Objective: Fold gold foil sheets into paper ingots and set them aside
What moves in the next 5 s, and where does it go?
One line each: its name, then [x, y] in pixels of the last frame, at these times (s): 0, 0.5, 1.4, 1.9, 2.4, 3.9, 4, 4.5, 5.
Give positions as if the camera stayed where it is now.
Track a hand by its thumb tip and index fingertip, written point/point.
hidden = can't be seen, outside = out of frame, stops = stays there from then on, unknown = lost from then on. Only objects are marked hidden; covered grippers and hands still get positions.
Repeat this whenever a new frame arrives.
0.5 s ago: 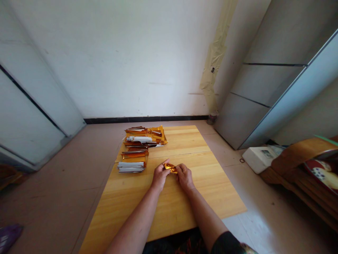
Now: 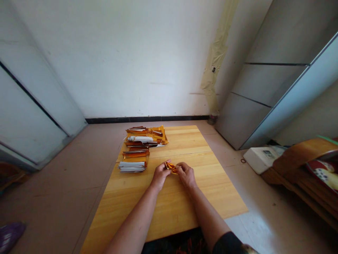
folded gold foil ingot: [172, 168] [172, 169] [173, 172] [173, 169] [174, 167] [179, 138] [179, 137] [177, 132] [176, 132]
left hand: [172, 170]/[171, 160] [170, 169]/[173, 162] [171, 165]/[174, 168] [170, 164]/[173, 164] [171, 167]/[172, 161] [160, 174]/[163, 169] [160, 174]/[163, 169] [161, 174]/[164, 172] [161, 174]/[164, 172]
right hand: [177, 166]/[175, 169] [174, 164]/[173, 168] [174, 163]/[173, 166] [175, 163]/[175, 164] [181, 166]/[180, 165] [185, 138]/[184, 138] [185, 137]/[184, 137] [183, 134]/[182, 134] [182, 132]/[182, 131]

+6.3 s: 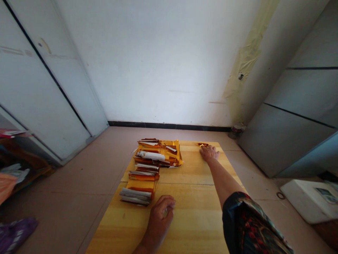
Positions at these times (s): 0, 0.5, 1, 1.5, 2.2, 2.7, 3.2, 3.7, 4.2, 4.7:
folded gold foil ingot: [203, 145] [212, 145] stops
gold foil sheet with white back: hidden hidden hidden hidden hidden [137, 193] [141, 184] [182, 188] [187, 195] [186, 215]
left hand: [171, 210]/[175, 209] [171, 211]/[175, 210] [171, 211]/[176, 207] [172, 211]/[177, 206] [173, 207]/[176, 205] [172, 207]/[175, 198] unknown
right hand: [201, 149]/[202, 148] [210, 149]/[210, 146] [200, 155]/[199, 150] [170, 162]/[168, 162] [152, 180]/[152, 183] [150, 192]/[152, 196] [152, 187]/[152, 191] [192, 201]/[188, 202] [187, 208]/[188, 209] [193, 228]/[187, 216]

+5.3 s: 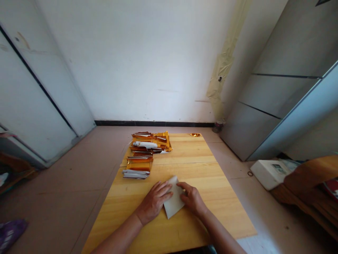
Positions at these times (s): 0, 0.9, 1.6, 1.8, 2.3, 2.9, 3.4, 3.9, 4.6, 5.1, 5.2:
gold foil sheet with white back: [173, 197] [171, 193] [170, 183] [169, 183] [169, 185] [169, 184] [170, 184] [170, 182] [171, 184] [169, 181] [168, 182]
left hand: [166, 199]/[174, 195] [159, 203]/[170, 198] [163, 182]/[165, 178] [163, 182]/[163, 171] [163, 186]/[165, 184] [163, 184]/[164, 182] [164, 185]/[164, 185] [164, 186]/[164, 186] [166, 187]/[166, 185] [164, 185]/[168, 179] [162, 186]/[167, 178]
right hand: [185, 197]/[177, 185] [183, 197]/[177, 191] [178, 180]/[177, 183] [177, 178]/[176, 181] [174, 178]/[176, 182] [176, 176]/[177, 180] [177, 176]/[179, 177] [169, 194]/[167, 194] [185, 187]/[181, 185] [172, 182]/[169, 177] [172, 182]/[169, 178]

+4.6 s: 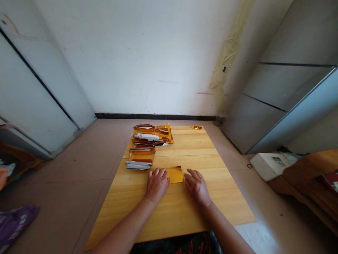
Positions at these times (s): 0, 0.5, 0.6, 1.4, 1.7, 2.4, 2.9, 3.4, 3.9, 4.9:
gold foil sheet with white back: [173, 175] [170, 171] [170, 173] [177, 171] [178, 171] [181, 172] [179, 172] [179, 172] stops
left hand: [168, 178]/[168, 175] [166, 175]/[170, 170] [164, 176]/[169, 169] [173, 184]/[181, 180] [173, 188]/[180, 181] [173, 187]/[180, 182] [177, 181]/[178, 178] [176, 178]/[179, 174] [176, 180]/[178, 172] [173, 176]/[179, 173]
right hand: [186, 178]/[182, 176] [174, 173]/[170, 168] [174, 173]/[171, 169] [181, 174]/[178, 169] [184, 173]/[180, 168] [190, 183]/[186, 179] [183, 173]/[180, 168] [179, 180]/[181, 168] [180, 178]/[181, 168] [185, 174]/[181, 168]

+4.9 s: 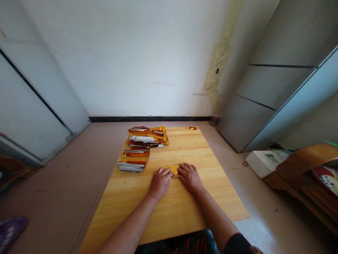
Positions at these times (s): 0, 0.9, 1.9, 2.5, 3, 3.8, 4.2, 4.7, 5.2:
left hand: [169, 178]/[175, 174] [168, 170]/[170, 165] [167, 170]/[169, 164] [168, 169]/[169, 163] [168, 168]/[169, 167] [173, 173]/[173, 175] [173, 177]/[175, 173] stops
right hand: [181, 175]/[176, 169] [183, 167]/[181, 164] [182, 166]/[182, 164] [182, 167]/[182, 165] [183, 166]/[182, 166] [183, 167]/[184, 168] [183, 166]/[184, 159] [183, 171]/[182, 162] [185, 169]/[181, 163]

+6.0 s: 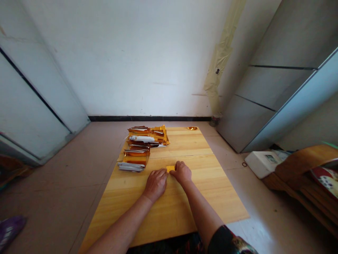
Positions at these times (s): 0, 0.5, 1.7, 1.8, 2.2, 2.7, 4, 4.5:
right hand: [172, 172]/[176, 169] [183, 171]/[180, 163] [182, 173]/[178, 165] [181, 173]/[179, 163] [180, 173]/[177, 164] [180, 173]/[178, 168] [184, 174]/[180, 175] [183, 175]/[180, 177]

